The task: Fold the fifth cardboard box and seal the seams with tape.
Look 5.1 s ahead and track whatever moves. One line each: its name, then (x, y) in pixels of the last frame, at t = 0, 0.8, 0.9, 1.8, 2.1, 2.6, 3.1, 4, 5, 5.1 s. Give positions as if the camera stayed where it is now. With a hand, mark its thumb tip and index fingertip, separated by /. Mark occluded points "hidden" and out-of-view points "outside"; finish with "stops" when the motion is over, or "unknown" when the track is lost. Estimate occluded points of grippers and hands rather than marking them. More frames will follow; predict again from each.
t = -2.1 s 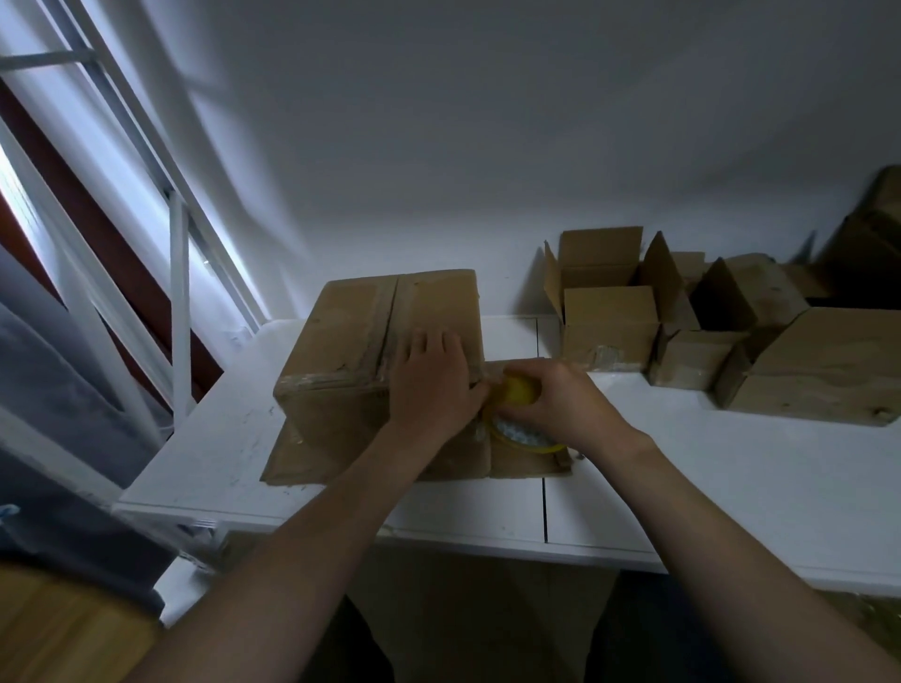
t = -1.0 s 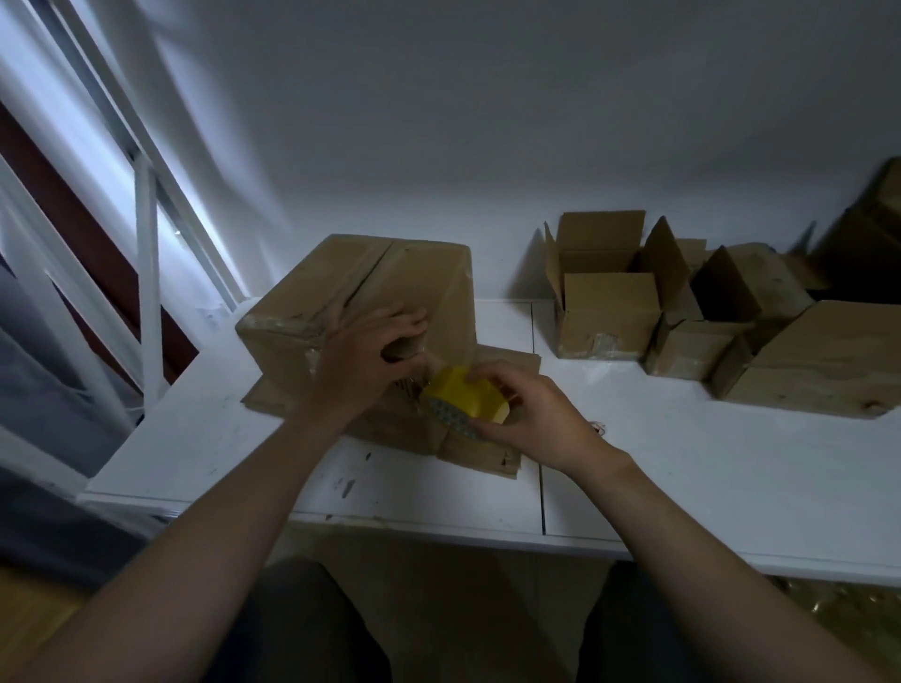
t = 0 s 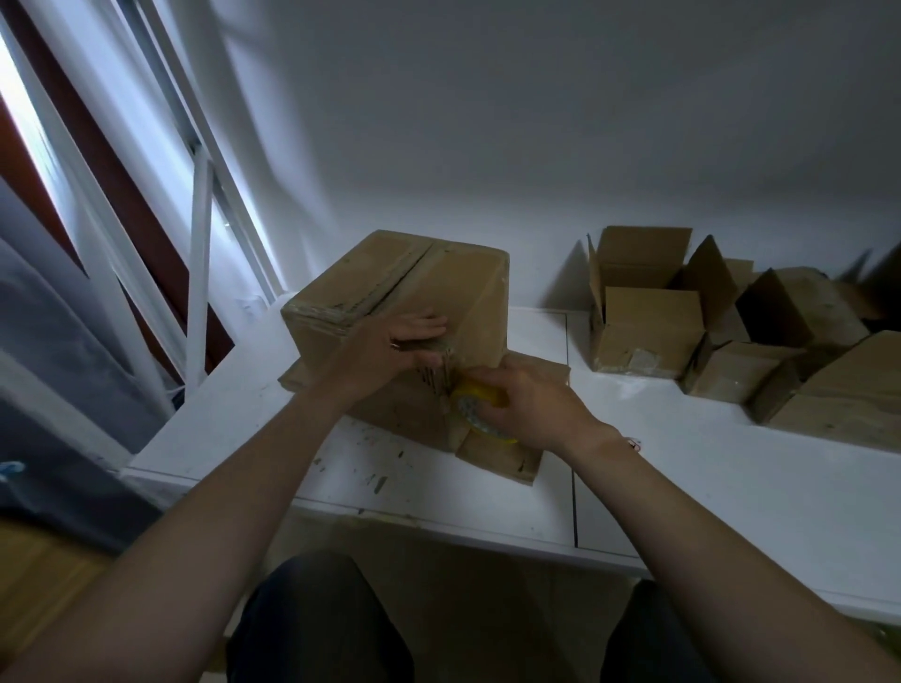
yellow tape roll: (483, 406) (483, 413) (484, 413) (482, 415) (482, 419) (477, 419) (482, 429) (484, 432) (469, 454) (459, 456)
small white box cutter: (632, 445) hidden hidden (623, 439) (603, 398) (488, 362) (467, 383) (448, 382) (519, 377) (554, 409)
left hand: (443, 359)/(449, 321) (498, 387)/(450, 379) (499, 383)/(446, 374) (487, 392)/(454, 381) (483, 396)/(447, 380) (484, 384)/(456, 382) (474, 405)/(453, 390) (474, 400)/(449, 387) (468, 426)/(443, 407) (464, 429)/(439, 405)
right hand: (472, 400)/(455, 368) (529, 413)/(518, 377) (601, 427)/(574, 404) (615, 448)/(614, 443) (584, 404)/(587, 393) (486, 369)/(474, 355) (467, 387)/(454, 381) (449, 381)/(435, 380) (516, 382)/(508, 374) (551, 422)/(551, 415)

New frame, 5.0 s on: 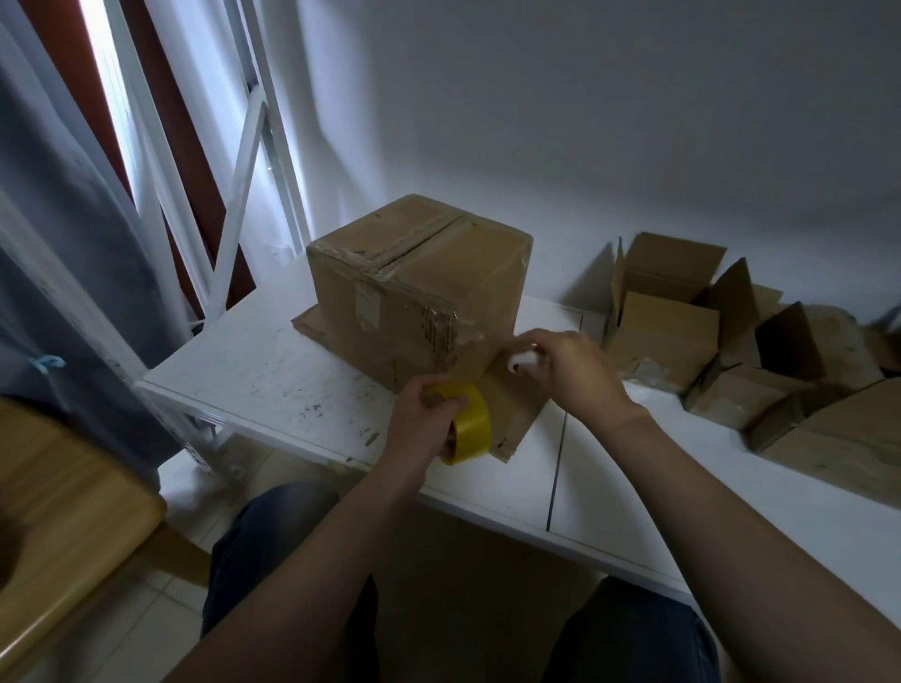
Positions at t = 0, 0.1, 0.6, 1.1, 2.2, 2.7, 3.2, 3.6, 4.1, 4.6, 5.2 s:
yellow tape roll: (462, 423) (452, 423) (445, 401) (400, 367) (419, 394) (557, 383) (569, 399) (580, 399) (573, 403) (567, 386) (532, 393)
small white box cutter: (524, 360) (552, 398) (585, 437) stops
left hand: (465, 395)/(445, 374) (461, 397)/(441, 371) (462, 378)/(446, 351) (415, 344)/(404, 320) (447, 367)/(446, 342) (567, 330)/(544, 284) (571, 346)/(568, 323) (562, 323)/(557, 334) (553, 324)/(553, 341) (563, 337)/(533, 311) (536, 371)/(538, 317)
right hand: (519, 363)/(514, 355) (547, 409)/(548, 402) (549, 342)/(538, 334) (440, 309)/(429, 282) (450, 344)/(449, 333) (564, 307)/(562, 314) (576, 312)/(577, 328) (578, 316)/(576, 313) (575, 335)/(576, 328) (570, 327)/(567, 331) (543, 340)/(580, 360)

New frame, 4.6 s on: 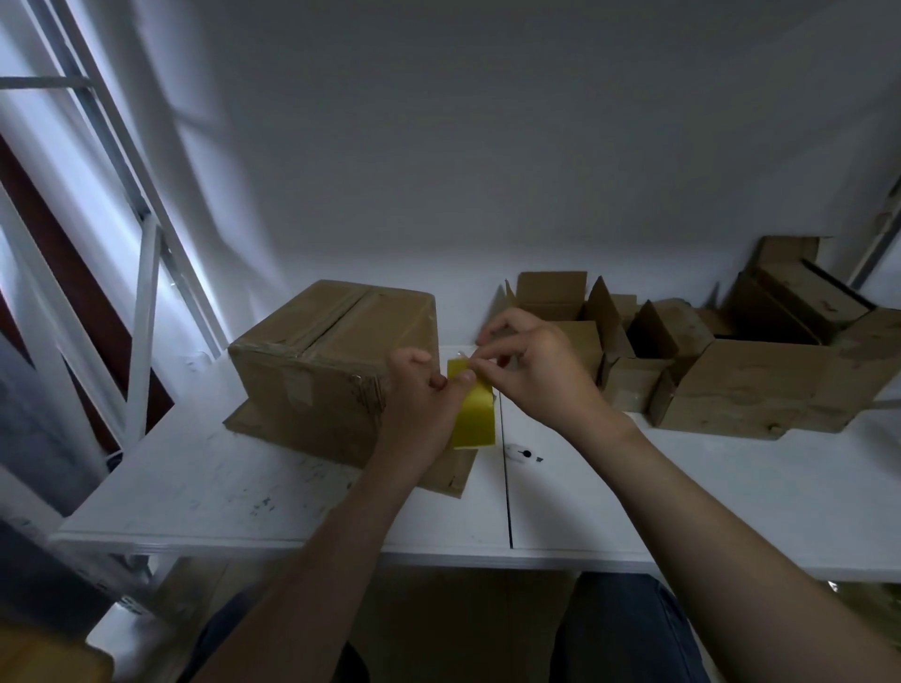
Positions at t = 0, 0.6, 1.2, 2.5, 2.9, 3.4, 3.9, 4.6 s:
large brown cardboard box: (338, 370) (338, 370) (328, 372) (379, 364) (377, 364) (375, 308) (389, 358) (394, 315)
yellow tape roll: (470, 404) (446, 419) (280, 445) (218, 439) stops
left hand: (467, 370)/(439, 356) (454, 403)/(445, 360) (300, 435)/(292, 416) (338, 339)/(328, 324) (305, 338)/(298, 338) (290, 322)/(267, 278) (325, 345)/(295, 336) (303, 306)/(284, 280)
right hand: (470, 361)/(469, 364) (453, 377)/(486, 385) (363, 392)/(362, 378) (393, 340)/(414, 325) (430, 335)/(454, 317) (422, 325)/(465, 268) (422, 339)/(460, 320) (466, 326)/(493, 288)

